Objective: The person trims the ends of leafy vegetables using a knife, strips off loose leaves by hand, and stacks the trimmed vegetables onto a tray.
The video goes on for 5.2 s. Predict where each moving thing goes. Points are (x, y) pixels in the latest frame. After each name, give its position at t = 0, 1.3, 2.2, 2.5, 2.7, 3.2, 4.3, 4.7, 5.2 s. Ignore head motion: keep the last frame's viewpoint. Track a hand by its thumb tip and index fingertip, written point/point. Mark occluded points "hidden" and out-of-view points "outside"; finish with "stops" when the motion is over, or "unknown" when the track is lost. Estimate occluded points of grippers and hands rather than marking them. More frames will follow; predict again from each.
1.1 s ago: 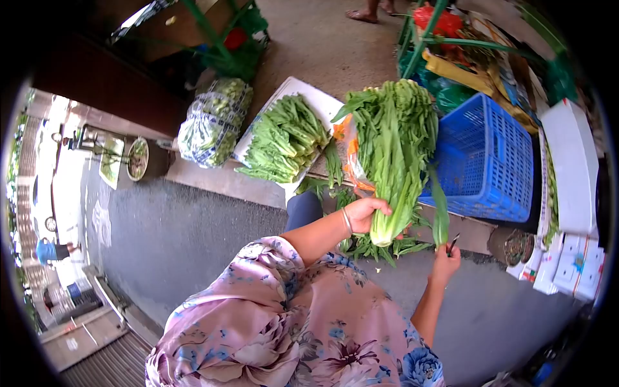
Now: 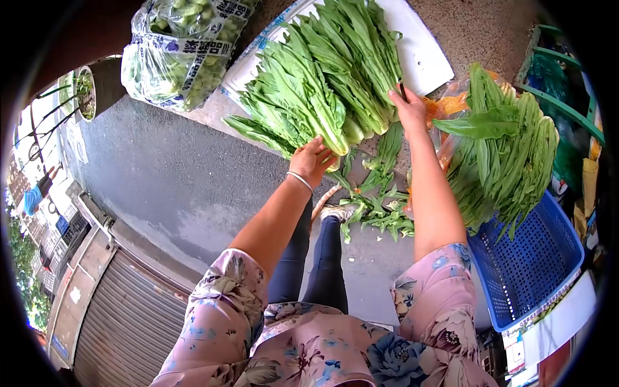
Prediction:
head of long-leaf lettuce: hidden (441, 167) (433, 166) (432, 163) (439, 188) (435, 261) (424, 288) (424, 281) (416, 282)
small dark knife: (402, 93) (365, 225) (430, 216) (430, 215) (433, 245) (430, 321) (432, 344) (440, 331) (432, 330)
left hand: (319, 137)/(324, 140) (321, 138)/(322, 139) (416, 207)/(411, 201) (410, 197)/(405, 193) (422, 218)/(416, 215) (442, 305)/(441, 293) (445, 321)/(444, 316) (444, 316)/(443, 310) (418, 341)/(431, 313)
right hand: (393, 92)/(397, 88) (360, 223)/(364, 219) (425, 213)/(427, 211) (423, 209)/(426, 211) (429, 240)/(429, 237) (428, 325)/(431, 317) (434, 345)/(446, 334) (438, 334)/(444, 320) (426, 329)/(430, 317)

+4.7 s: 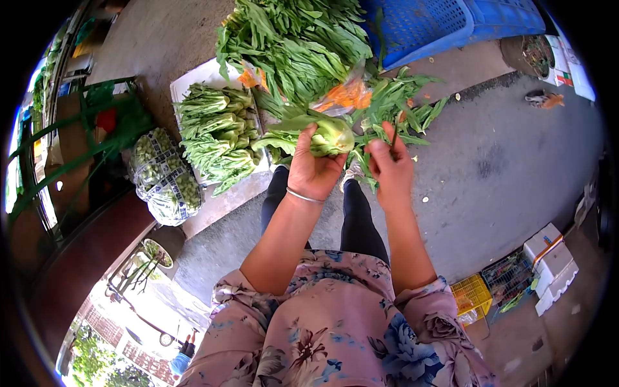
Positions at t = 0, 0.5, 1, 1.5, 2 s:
head of long-leaf lettuce: (308, 134) (253, 146) (207, 170) (203, 145) (204, 145)
small dark knife: (395, 137) (359, 149) (241, 148) (235, 121) (341, 60)
left hand: (307, 124)/(326, 122) (280, 172)/(284, 142) (213, 162)/(223, 154) (195, 142)/(208, 137) (211, 135)/(217, 139)
right hand: (375, 142)/(383, 123) (337, 156)/(334, 143) (238, 154)/(239, 143) (229, 122)/(231, 122) (331, 71)/(344, 58)

